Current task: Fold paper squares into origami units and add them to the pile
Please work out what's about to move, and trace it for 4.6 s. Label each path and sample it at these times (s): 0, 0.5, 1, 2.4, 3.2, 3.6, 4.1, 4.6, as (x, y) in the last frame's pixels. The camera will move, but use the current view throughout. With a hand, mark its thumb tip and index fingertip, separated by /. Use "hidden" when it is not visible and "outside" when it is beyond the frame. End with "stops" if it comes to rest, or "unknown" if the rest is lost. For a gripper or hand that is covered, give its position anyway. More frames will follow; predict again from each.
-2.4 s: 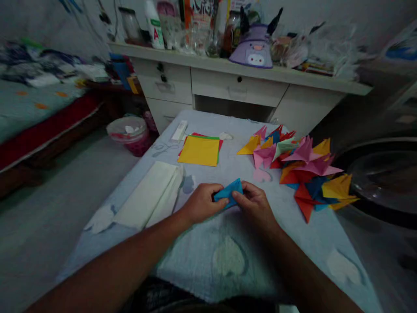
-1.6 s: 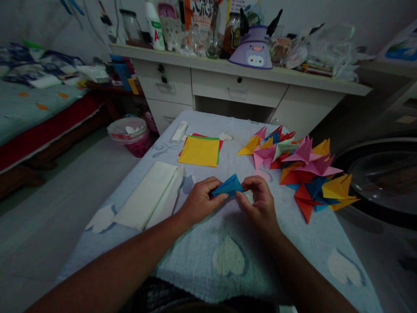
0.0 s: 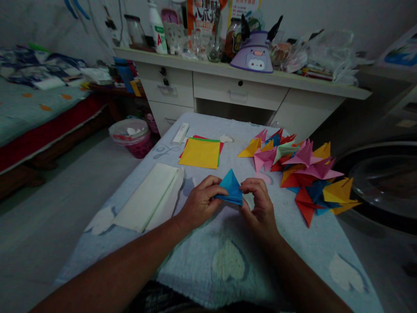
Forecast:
blue folded origami paper: (230, 189) (227, 185) (227, 187) (221, 187) (227, 190) (226, 190) (228, 192) (229, 196)
left hand: (222, 197)/(228, 198) (217, 194)/(224, 193) (216, 193)/(224, 193) (220, 194)/(220, 193) (225, 200)/(229, 197) (225, 201)/(228, 198) (226, 202)/(227, 192) (231, 202)/(227, 207)
right hand: (242, 199)/(240, 191) (244, 194)/(243, 191) (245, 195)/(241, 188) (233, 207)/(229, 184) (234, 203)/(228, 201) (235, 201)/(232, 202) (234, 201)/(234, 199) (234, 199)/(234, 202)

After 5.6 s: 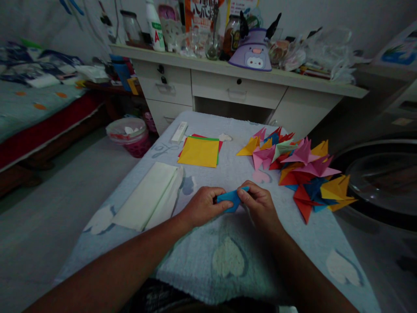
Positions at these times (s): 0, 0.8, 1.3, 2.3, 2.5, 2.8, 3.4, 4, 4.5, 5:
left hand: (231, 204)/(222, 209) (229, 198)/(223, 201) (220, 185)/(217, 178) (218, 192)/(226, 187) (216, 194)/(225, 191) (221, 193)/(221, 192) (219, 191)/(221, 180) (220, 200)/(221, 197) (218, 200)/(218, 201) (219, 197)/(221, 197)
right hand: (238, 191)/(239, 200) (246, 185)/(244, 180) (236, 197)/(236, 187) (237, 195)/(229, 191) (235, 193)/(228, 191) (234, 189)/(229, 186) (234, 195)/(224, 190) (234, 198)/(227, 191) (236, 193)/(233, 190) (231, 194)/(233, 191)

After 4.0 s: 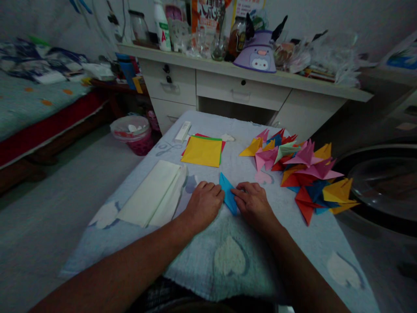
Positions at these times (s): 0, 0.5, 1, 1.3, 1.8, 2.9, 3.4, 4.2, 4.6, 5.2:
left hand: (222, 199)/(223, 196) (220, 199)/(220, 200) (221, 196)/(223, 196) (228, 190)/(227, 195) (227, 189)/(230, 189) (223, 197)/(228, 193) (221, 201)/(228, 194) (221, 193)/(227, 183) (225, 197)/(230, 195) (224, 203)/(224, 201)
right hand: (236, 198)/(229, 191) (238, 193)/(235, 190) (234, 194)/(235, 191) (231, 197)/(231, 194) (236, 189)/(239, 186) (238, 197)/(232, 193) (239, 202)/(231, 194) (235, 193)/(236, 189) (233, 193)/(236, 189) (235, 193)/(236, 185)

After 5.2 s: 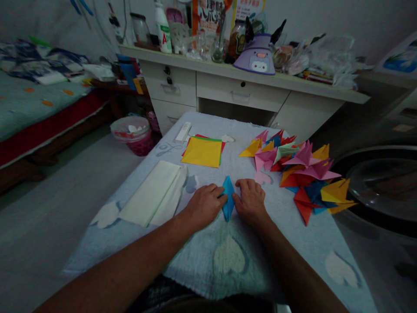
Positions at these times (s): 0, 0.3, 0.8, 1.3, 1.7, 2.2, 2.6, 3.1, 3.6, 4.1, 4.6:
blue folded origami paper: (228, 198) (229, 198) (228, 198) (228, 197) (231, 193) (233, 194) (231, 191) stops
left hand: (224, 203)/(224, 201) (223, 201)/(226, 199) (225, 196)/(221, 188) (224, 192)/(225, 184) (226, 190)/(229, 188) (228, 189)/(232, 182) (227, 186)/(230, 181) (229, 187)/(232, 184) stops
right hand: (234, 194)/(236, 185) (238, 194)/(238, 188) (232, 195)/(236, 191) (235, 194)/(237, 193) (236, 189)/(241, 186) (242, 187)/(239, 183) (239, 192)/(236, 182) (241, 190)/(244, 187) (245, 189)/(246, 193) (242, 191)/(244, 184) (242, 191)/(243, 190)

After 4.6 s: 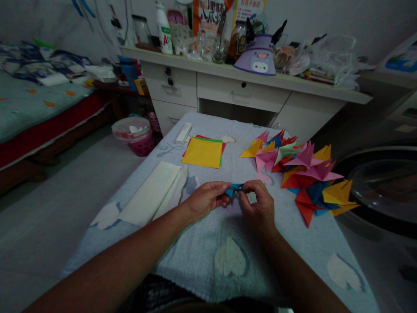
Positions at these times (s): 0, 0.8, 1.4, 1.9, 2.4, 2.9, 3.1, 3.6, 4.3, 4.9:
blue folded origami paper: (233, 190) (238, 185) (239, 186) (241, 184) (243, 183) (242, 184) (241, 184) (241, 184) (240, 186) (236, 188)
left hand: (229, 187)/(233, 189) (230, 186)/(231, 200) (232, 186)/(234, 199) (232, 186)/(232, 203) (234, 191)/(238, 197) (231, 186)/(233, 200) (231, 186)/(233, 202) (231, 187)/(234, 199) (231, 185)/(232, 202) (233, 193)/(229, 192)

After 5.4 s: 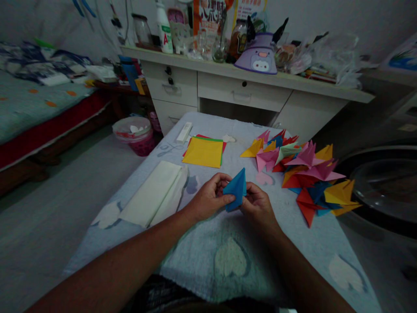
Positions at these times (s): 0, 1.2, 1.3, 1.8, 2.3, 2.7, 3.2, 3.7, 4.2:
blue folded origami paper: (235, 190) (237, 191) (237, 192) (237, 195) (225, 184) (228, 192) (228, 201) (228, 206) (228, 205)
left hand: (237, 198)/(232, 183) (236, 202)/(232, 201) (237, 203)/(232, 203) (233, 203)/(225, 206) (220, 182)/(219, 180) (231, 188)/(228, 188) (229, 197)/(228, 180) (229, 202)/(228, 200) (228, 204)/(227, 204)
right hand: (234, 197)/(237, 194) (234, 196)/(236, 192) (235, 196)/(235, 193) (243, 190)/(247, 188) (240, 194)/(243, 196) (231, 200)/(230, 202) (233, 196)/(235, 202) (233, 198)/(231, 190) (234, 199)/(227, 189)

